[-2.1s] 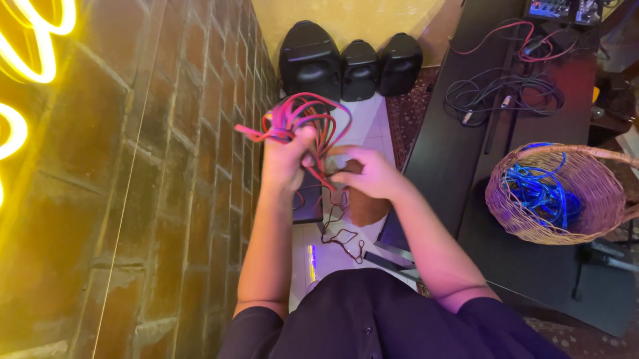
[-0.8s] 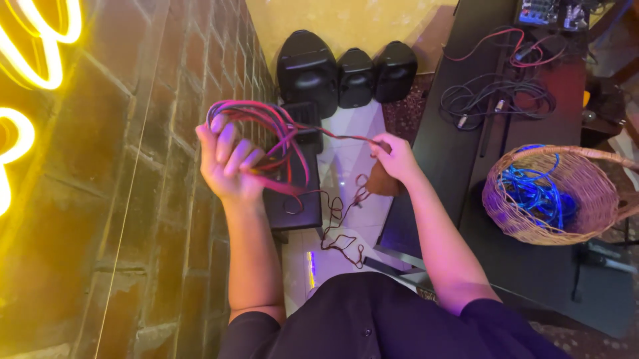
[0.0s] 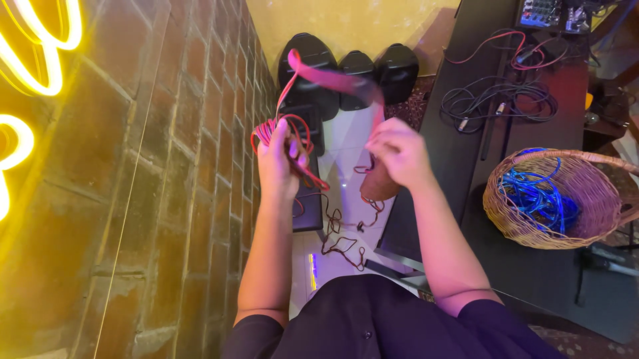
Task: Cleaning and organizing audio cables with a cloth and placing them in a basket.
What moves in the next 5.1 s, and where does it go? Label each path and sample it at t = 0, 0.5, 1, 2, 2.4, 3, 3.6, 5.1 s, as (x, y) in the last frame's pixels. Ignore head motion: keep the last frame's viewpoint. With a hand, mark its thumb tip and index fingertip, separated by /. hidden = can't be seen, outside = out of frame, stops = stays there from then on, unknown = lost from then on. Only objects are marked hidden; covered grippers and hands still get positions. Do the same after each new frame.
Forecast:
red and black audio cable: (285, 138) (295, 140) (288, 137) (328, 150) (320, 152) (312, 150) (320, 140) (297, 148)
brown cloth: (379, 182) (385, 208) (393, 180) (364, 165) (347, 152) (387, 124) (364, 189) (370, 180)
left hand: (282, 121)/(285, 135) (330, 145)/(338, 150) (338, 157)/(320, 150) (355, 146)/(358, 142) (334, 141)/(335, 134) (325, 154)/(329, 154) (355, 147)/(358, 146) (340, 145)/(335, 145)
right hand: (372, 147)/(373, 145) (354, 176)/(350, 183) (368, 159)/(370, 149) (376, 111)/(376, 113) (347, 160)/(344, 126) (386, 135)/(387, 120) (350, 175)/(345, 166) (376, 195)/(367, 162)

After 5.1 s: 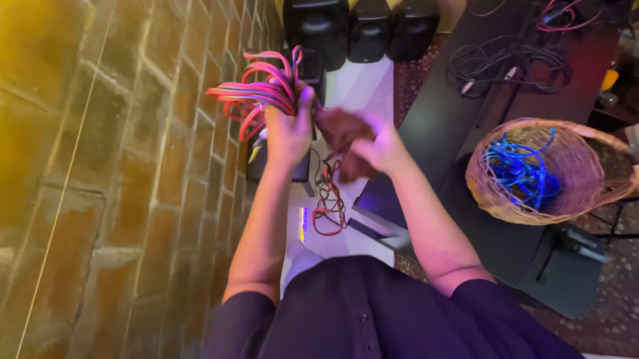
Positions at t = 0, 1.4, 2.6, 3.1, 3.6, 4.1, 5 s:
red and black audio cable: (268, 95) outside outside outside outside outside outside
brown cloth: (345, 140) (351, 67) (381, 59) outside outside outside outside
left hand: (311, 96)/(307, 95) outside outside outside outside outside outside
right hand: (349, 156)/(344, 120) (353, 66)/(355, 54) (382, 51)/(384, 46) outside outside outside outside

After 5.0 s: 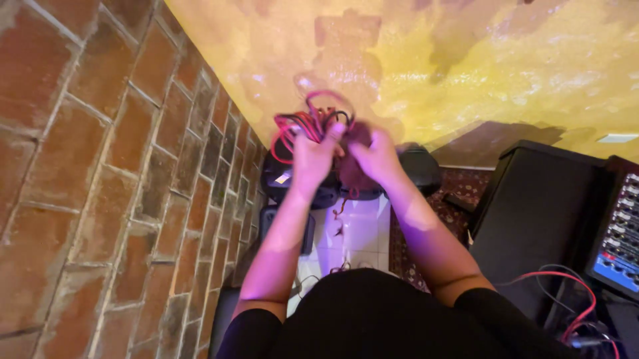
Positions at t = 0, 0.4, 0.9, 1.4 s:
red and black audio cable: (312, 127) (324, 129) (319, 125) (302, 126)
brown cloth: (356, 163) (358, 176) (387, 131) (334, 180)
left hand: (336, 125)/(336, 124) (349, 153)/(349, 135) (346, 124)/(346, 121) (331, 133)/(324, 116)
right hand: (350, 142)/(347, 133) (345, 152)/(344, 130) (389, 131)/(388, 122) (326, 189)/(322, 168)

